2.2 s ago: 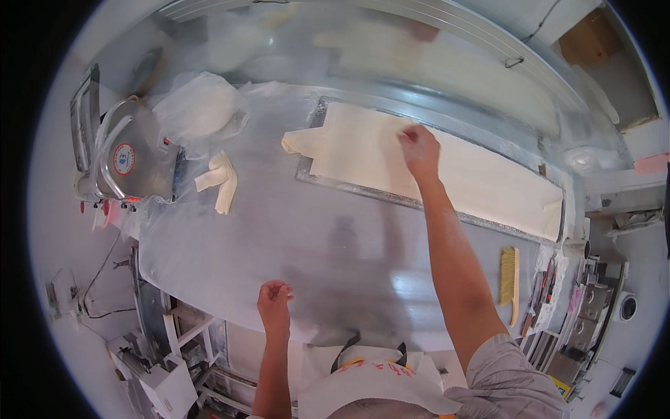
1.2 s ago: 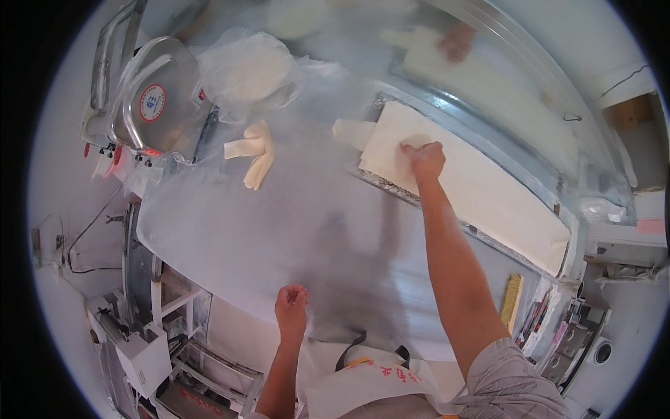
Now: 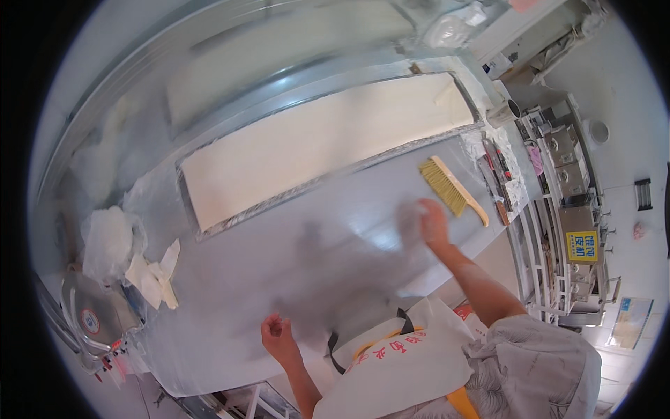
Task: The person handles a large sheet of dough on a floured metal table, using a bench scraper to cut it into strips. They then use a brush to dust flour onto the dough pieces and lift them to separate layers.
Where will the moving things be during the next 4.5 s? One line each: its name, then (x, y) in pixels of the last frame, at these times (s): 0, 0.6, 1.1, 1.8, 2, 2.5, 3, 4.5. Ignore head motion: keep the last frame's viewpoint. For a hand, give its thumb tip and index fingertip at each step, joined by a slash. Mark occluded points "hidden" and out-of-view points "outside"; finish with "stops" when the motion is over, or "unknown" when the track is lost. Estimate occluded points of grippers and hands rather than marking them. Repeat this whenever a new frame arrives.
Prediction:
wooden hand brush with yellow bristles: (449, 188) (438, 191) (446, 189) (453, 196) (456, 198) (377, 172) (225, 165) (489, 110)
left hand: (285, 322)/(277, 316) (413, 127)/(404, 127) (421, 105)/(414, 103) (462, 118)/(459, 106) (478, 127)/(477, 115) (422, 212)/(421, 213) (343, 294)/(347, 294) (432, 226)/(429, 231)
right hand: (423, 215)/(419, 202) (464, 221)/(466, 211) (467, 223)/(469, 213) (467, 223)/(468, 212) (468, 224)/(467, 213) (413, 205)/(407, 206) (251, 193)/(257, 190) (490, 135)/(489, 131)

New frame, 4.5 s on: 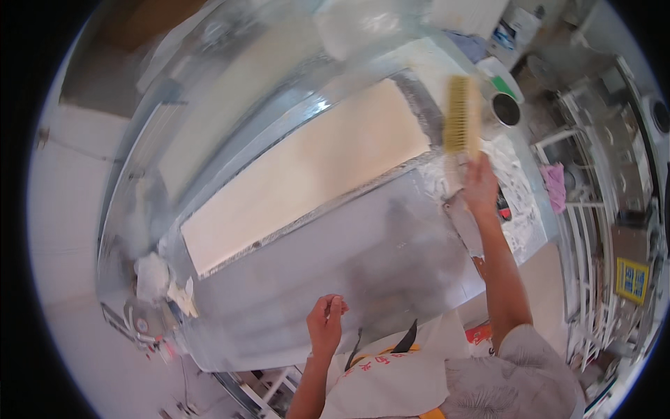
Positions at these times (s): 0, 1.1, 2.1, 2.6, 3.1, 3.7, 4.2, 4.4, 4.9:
wooden hand brush with yellow bristles: (463, 122) (181, 271) (428, 245) (435, 242) (445, 251) (463, 260) (498, 186) stops
left hand: (337, 300)/(341, 301) (279, 351)/(284, 350) (338, 303)/(344, 303) (403, 299)/(406, 300) (381, 319)/(385, 319) (365, 360)/(369, 360) (349, 331)/(351, 328) (360, 283)/(358, 280) (416, 159)/(410, 146)
right hand: (467, 162)/(471, 153) (197, 292)/(190, 278) (462, 282)/(465, 266) (455, 285)/(463, 281) (468, 295)/(468, 296) (473, 322)/(469, 325) (505, 240)/(511, 241) (494, 225)/(498, 215) (434, 150)/(430, 131)

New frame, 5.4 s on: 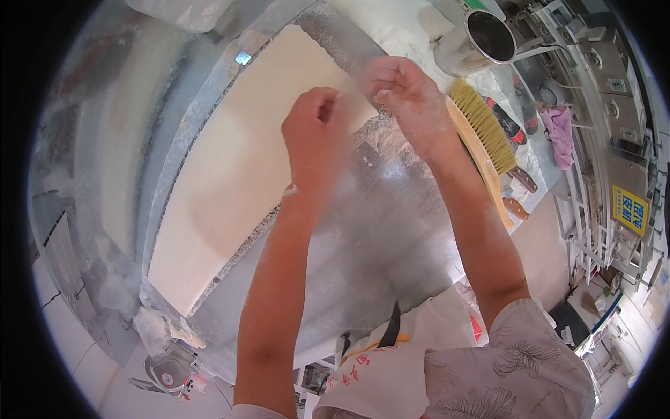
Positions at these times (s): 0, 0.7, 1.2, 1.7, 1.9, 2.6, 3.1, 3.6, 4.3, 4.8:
long dough sheet: (246, 162) (245, 162) (246, 159) (237, 164) (234, 167) (234, 167) (233, 167) (232, 171) (224, 187) (191, 260)
left hand: (341, 100)/(334, 96) (348, 120)/(350, 107) (362, 121)/(350, 115) (307, 101)/(300, 103) (299, 95)/(291, 97) (321, 106)/(322, 104) (328, 111)/(329, 108) (268, 111)/(270, 108) (236, 223)/(237, 218) (162, 323)/(146, 317)
right hand: (385, 96)/(372, 71) (385, 117)/(370, 89) (375, 115)/(366, 85) (377, 105)/(369, 85) (356, 96)/(346, 89) (339, 93)/(337, 89) (336, 120)/(342, 88) (360, 107)/(373, 89) (274, 69)/(284, 62) (243, 362)/(237, 354)

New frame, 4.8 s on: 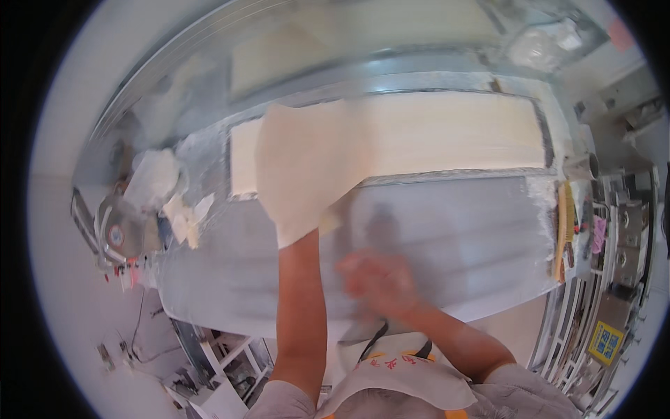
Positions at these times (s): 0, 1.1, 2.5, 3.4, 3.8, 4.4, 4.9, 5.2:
long dough sheet: (335, 149) (307, 267) (408, 268) (411, 272) (412, 272) (409, 271) (381, 280) (371, 287)
right hand: (346, 269)/(332, 259) (466, 255)/(456, 219) (500, 271)/(498, 271) (515, 260)/(513, 262) (518, 259)/(519, 262) (528, 244)/(536, 232) (306, 267)/(304, 255) (266, 271)/(279, 264)

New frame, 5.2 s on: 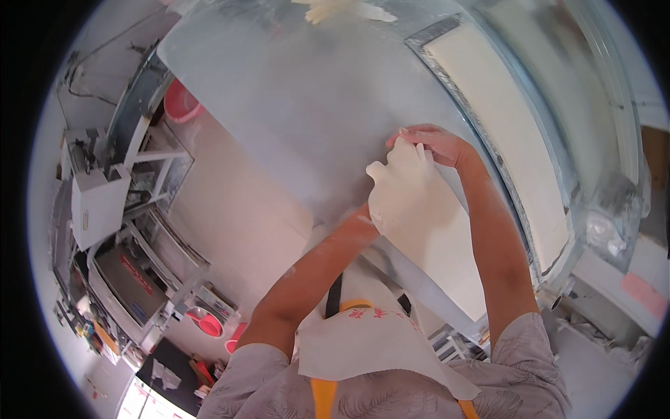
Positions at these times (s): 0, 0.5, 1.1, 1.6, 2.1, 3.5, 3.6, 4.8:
wooden hand brush with yellow bristles: (511, 314) (511, 314) (511, 314) (511, 314) (511, 314) (511, 314) (511, 314) (489, 296)
long dough sheet: (434, 230) (404, 196) (405, 191) (403, 189) (398, 185) (399, 207) stops
left hand: (412, 181)/(414, 164) (324, 152)/(325, 132) (307, 124)/(307, 120) (298, 127)/(298, 120) (288, 128)/(283, 124) (418, 219)/(432, 193) (421, 222)/(434, 196) (406, 194)/(413, 166)
right hand: (400, 130)/(391, 135) (353, 104)/(347, 84) (348, 102)/(338, 75) (352, 94)/(350, 85) (325, 85)/(331, 78) (486, 315)/(497, 319) (487, 317)/(497, 321) (468, 314)/(467, 313)

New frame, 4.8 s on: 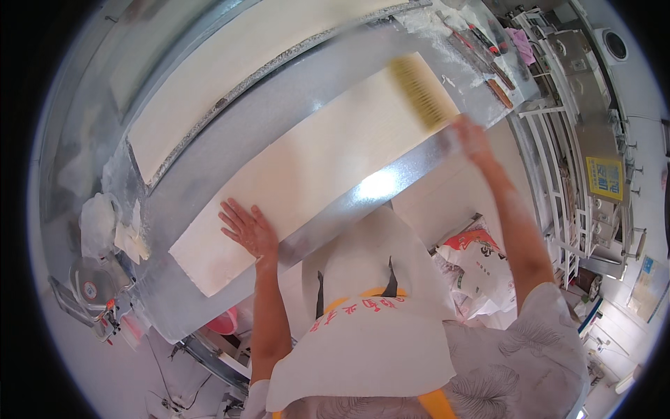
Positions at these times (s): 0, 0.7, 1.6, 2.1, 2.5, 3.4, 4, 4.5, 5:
wooden hand brush with yellow bristles: (421, 94) (423, 83) (170, 310) (172, 311) (166, 322) (154, 140) outside outside outside
left hand: (253, 209)/(229, 201) (250, 213)/(226, 206) (257, 341)/(250, 338) (263, 339)/(255, 335) (250, 332)/(242, 328) (282, 249)/(275, 238) (264, 189)/(262, 178) (337, 4)/outside outside
right hand: (442, 129)/(444, 127) (447, 137)/(456, 125) (255, 267)/(261, 249) (243, 302)/(234, 280) (213, 319)/(206, 305) (185, 167)/(186, 161) (320, 40)/(323, 39) (456, 68)/(450, 66) (459, 72)/(452, 70)

